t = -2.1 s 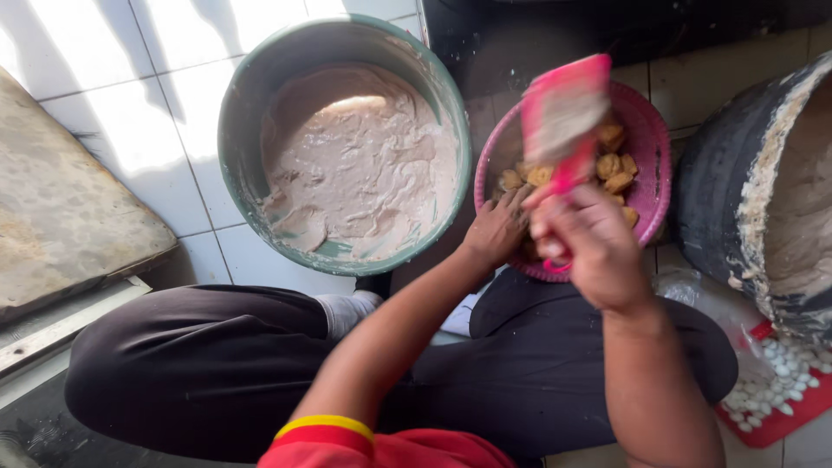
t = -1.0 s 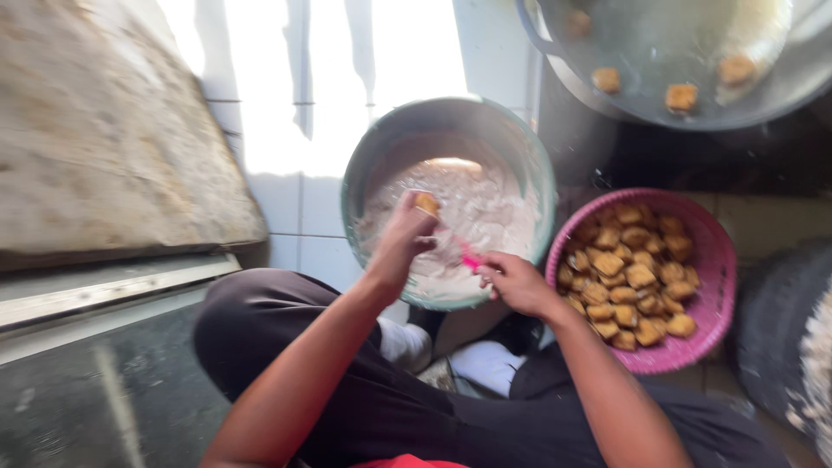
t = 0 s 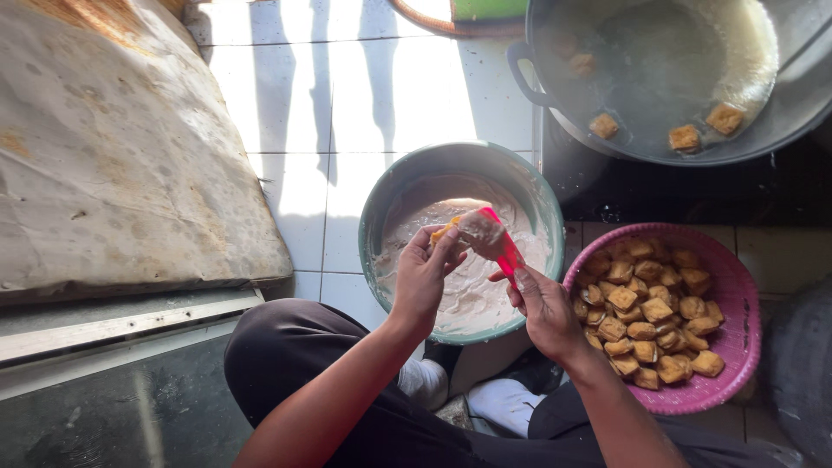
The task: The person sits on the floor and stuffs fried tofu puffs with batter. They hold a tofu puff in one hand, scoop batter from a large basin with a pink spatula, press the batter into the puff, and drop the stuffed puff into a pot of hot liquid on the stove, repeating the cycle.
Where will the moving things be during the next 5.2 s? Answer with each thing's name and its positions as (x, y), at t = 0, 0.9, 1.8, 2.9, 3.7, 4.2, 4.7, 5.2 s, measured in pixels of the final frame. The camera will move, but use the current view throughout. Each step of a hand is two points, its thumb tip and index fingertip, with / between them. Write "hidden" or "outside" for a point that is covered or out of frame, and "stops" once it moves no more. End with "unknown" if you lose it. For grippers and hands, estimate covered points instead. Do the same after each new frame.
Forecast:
pink spatula: (497, 246) (520, 240) (785, 281) (600, 266) (547, 268) (542, 289) (525, 292) (794, 285)
fried tofu puff: (445, 234) (419, 213) hidden hidden hidden hidden hidden hidden
fried tofu puff: hidden hidden hidden (532, 298) (527, 265) (492, 268) (473, 267) hidden
left hand: (452, 233)/(459, 230) (443, 231)/(445, 218) (495, 269)/(508, 274) (522, 302)/(522, 304) (501, 277)/(517, 267) (509, 281)/(487, 230) (487, 276)/(484, 226) (587, 193)/(598, 147)
right hand: (520, 269)/(494, 277) (546, 256)/(545, 237) (709, 279)/(723, 307) (535, 311)/(540, 296) (552, 305)/(542, 292) (554, 305)/(561, 283) (544, 318)/(542, 289) (735, 295)/(701, 280)

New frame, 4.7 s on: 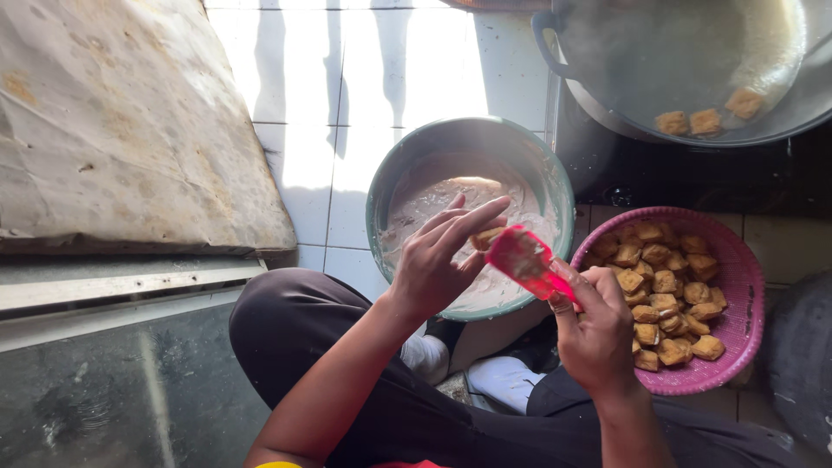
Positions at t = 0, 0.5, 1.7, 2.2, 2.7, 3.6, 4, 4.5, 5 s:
pink spatula: (536, 269) (809, 269) (642, 186) (534, 174) (484, 300) (609, 183) (580, 215) (583, 205) (612, 212)
fried tofu puff: hidden hidden (564, 215) (476, 201) (480, 197) (546, 267) (519, 185) (545, 175) (555, 202)
left hand: (501, 248)/(504, 194) (604, 172)/(619, 124) (347, 226)/(349, 201) (476, 214)/(475, 195) (483, 203)/(487, 184) (561, 244)/(543, 273) (517, 164)/(517, 190) (530, 185)/(546, 155) (555, 232)/(565, 189)
right hand: (554, 295)/(553, 266) (748, 278)/(714, 263) (570, 218)/(580, 216) (519, 219)/(524, 216) (512, 312)/(511, 313) (569, 247)/(579, 239) (606, 241)/(569, 250) (608, 235)/(601, 214) (633, 246)/(641, 217)

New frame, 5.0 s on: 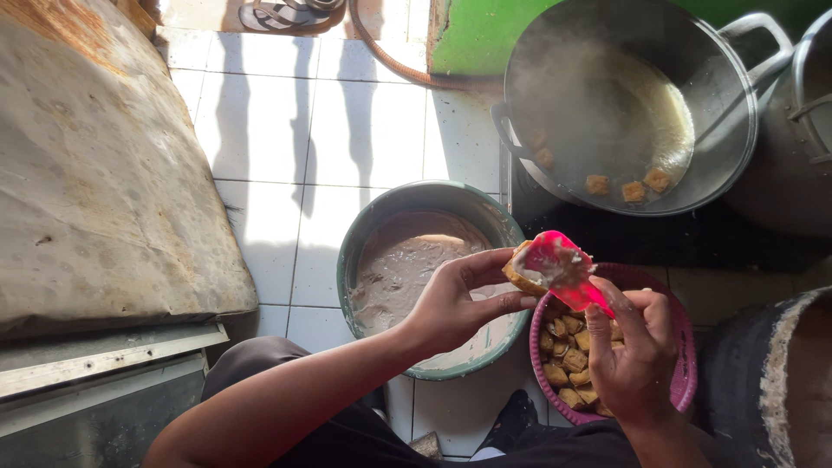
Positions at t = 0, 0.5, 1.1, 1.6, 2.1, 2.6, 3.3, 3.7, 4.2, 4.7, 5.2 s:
pink spatula: (569, 276) (676, 269) (758, 302) (639, 275) (566, 268) (583, 267) (552, 283) (554, 297) (527, 302) (629, 268) (763, 278)
fried tofu puff: (523, 269) (508, 248) hidden hidden hidden hidden hidden hidden hidden hidden hidden
fried tofu puff: hidden hidden hidden hidden (523, 317) (538, 322) (518, 286) (514, 275) (464, 240) (491, 276) (573, 188)
left hand: (526, 298)/(529, 256) (528, 257)/(512, 243) (573, 360)/(584, 334) (588, 350)/(597, 325) (516, 312)/(527, 309) (523, 312)/(534, 314) (507, 296)/(521, 254) (526, 308)/(515, 263) (469, 250)/(462, 230) (498, 279)/(494, 274) (592, 204)/(563, 160)
right hand: (589, 307)/(594, 281) (669, 313)/(666, 291) (738, 349)/(700, 331) (646, 324)/(609, 316) (541, 332)/(540, 318) (558, 329)/(548, 322) (573, 315)/(561, 294) (566, 327)/(565, 305) (562, 323)/(556, 300) (638, 305)/(599, 295) (758, 334)/(703, 312)

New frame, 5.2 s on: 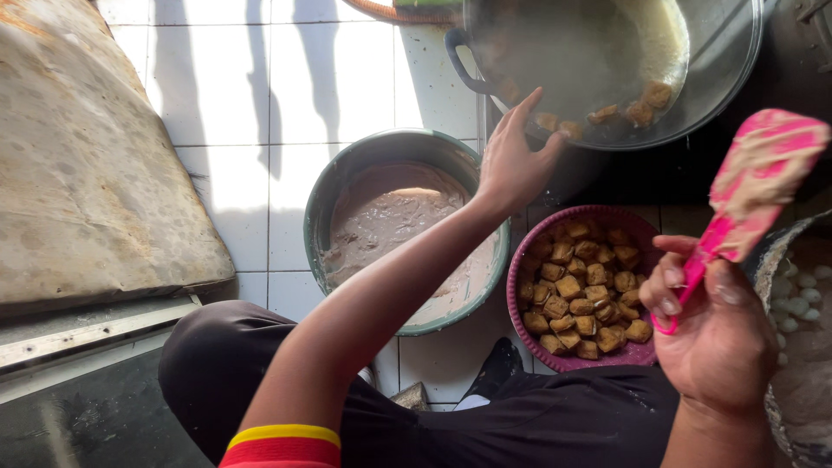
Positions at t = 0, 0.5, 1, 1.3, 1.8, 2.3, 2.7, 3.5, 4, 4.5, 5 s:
pink spatula: (744, 208) (641, 288) (631, 236) (481, 185) (472, 222) (464, 258) (511, 220) (507, 232) (509, 242) (510, 239) (731, 191)
fried tofu puff: hidden hidden (592, 299) (435, 251) (400, 218) (367, 224) (476, 293) (451, 221) (416, 228) (432, 248) (524, 176)
left hand: (565, 139)/(534, 91) (453, 307)/(457, 278) (518, 338)/(517, 288) (441, 256)/(449, 240) (395, 220)/(391, 196) (372, 226)/(375, 211) (467, 287)/(474, 285) (437, 258)/(418, 188) (427, 248)/(381, 166) (436, 264)/(400, 164) (531, 183)/(519, 134)
right hand: (733, 270)/(677, 250) (618, 317)/(626, 303) (610, 300)/(602, 288) (487, 234)/(499, 218) (451, 310)/(443, 302) (487, 298)/(480, 300) (503, 290)/(500, 281) (532, 255)/(526, 232) (545, 264)/(539, 242) (544, 269)/(526, 254) (707, 262)/(664, 252)

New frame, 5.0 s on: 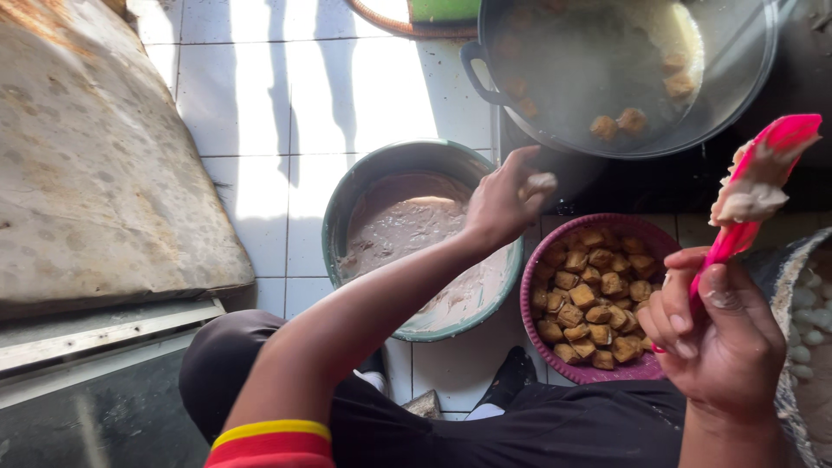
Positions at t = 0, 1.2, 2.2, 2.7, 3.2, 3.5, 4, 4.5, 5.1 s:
pink spatula: (746, 202) (658, 241) (549, 212) (518, 233) (505, 244) (531, 235) (558, 235) (498, 241) (783, 218)
fried tofu puff: hidden (611, 289) (486, 284) (463, 241) (476, 263) (486, 235) (409, 209) (423, 210) (592, 145)
left hand: (546, 193)/(533, 145) (477, 322)/(486, 307) (471, 275)/(477, 266) (466, 252)/(467, 253) (470, 268)/(481, 229) (471, 279)/(469, 221) (415, 223)/(407, 198) (434, 231)/(432, 207) (575, 163)/(562, 139)
right hand: (724, 272)/(680, 261) (622, 292)/(658, 296) (508, 285)/(509, 256) (531, 265)/(500, 272) (520, 272)/(513, 257) (547, 262)/(546, 233) (564, 263)/(564, 239) (533, 278)/(506, 266) (769, 252)/(721, 246)

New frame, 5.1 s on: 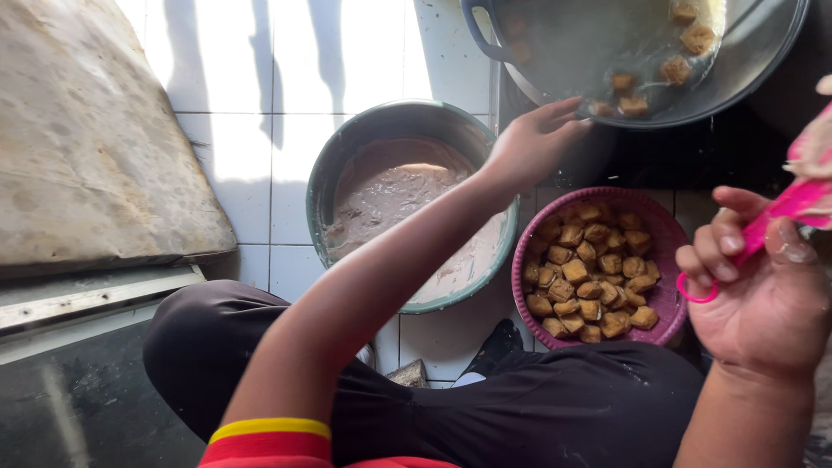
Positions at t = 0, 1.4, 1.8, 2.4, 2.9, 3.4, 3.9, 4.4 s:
pink spatula: (799, 192) (499, 154) (500, 169) (500, 189) (500, 205) (524, 199) (514, 215) (504, 203)
fried tofu puff: hidden (459, 254) (368, 196) (379, 193) (469, 268) (485, 268) (445, 224) (442, 189)
left hand: (579, 128)/(566, 103) (450, 261)/(454, 229) (374, 213)/(361, 187) (377, 204)/(373, 175) (476, 283)/(461, 249) (466, 259)/(473, 249) (442, 219)/(448, 222) (430, 223)/(411, 152)
right hand: (780, 229)/(728, 221) (493, 261)/(490, 239) (422, 221)/(411, 204) (463, 284)/(455, 286) (486, 278)/(495, 256) (502, 271)/(505, 258) (519, 252)/(500, 263) (522, 231)/(517, 205)

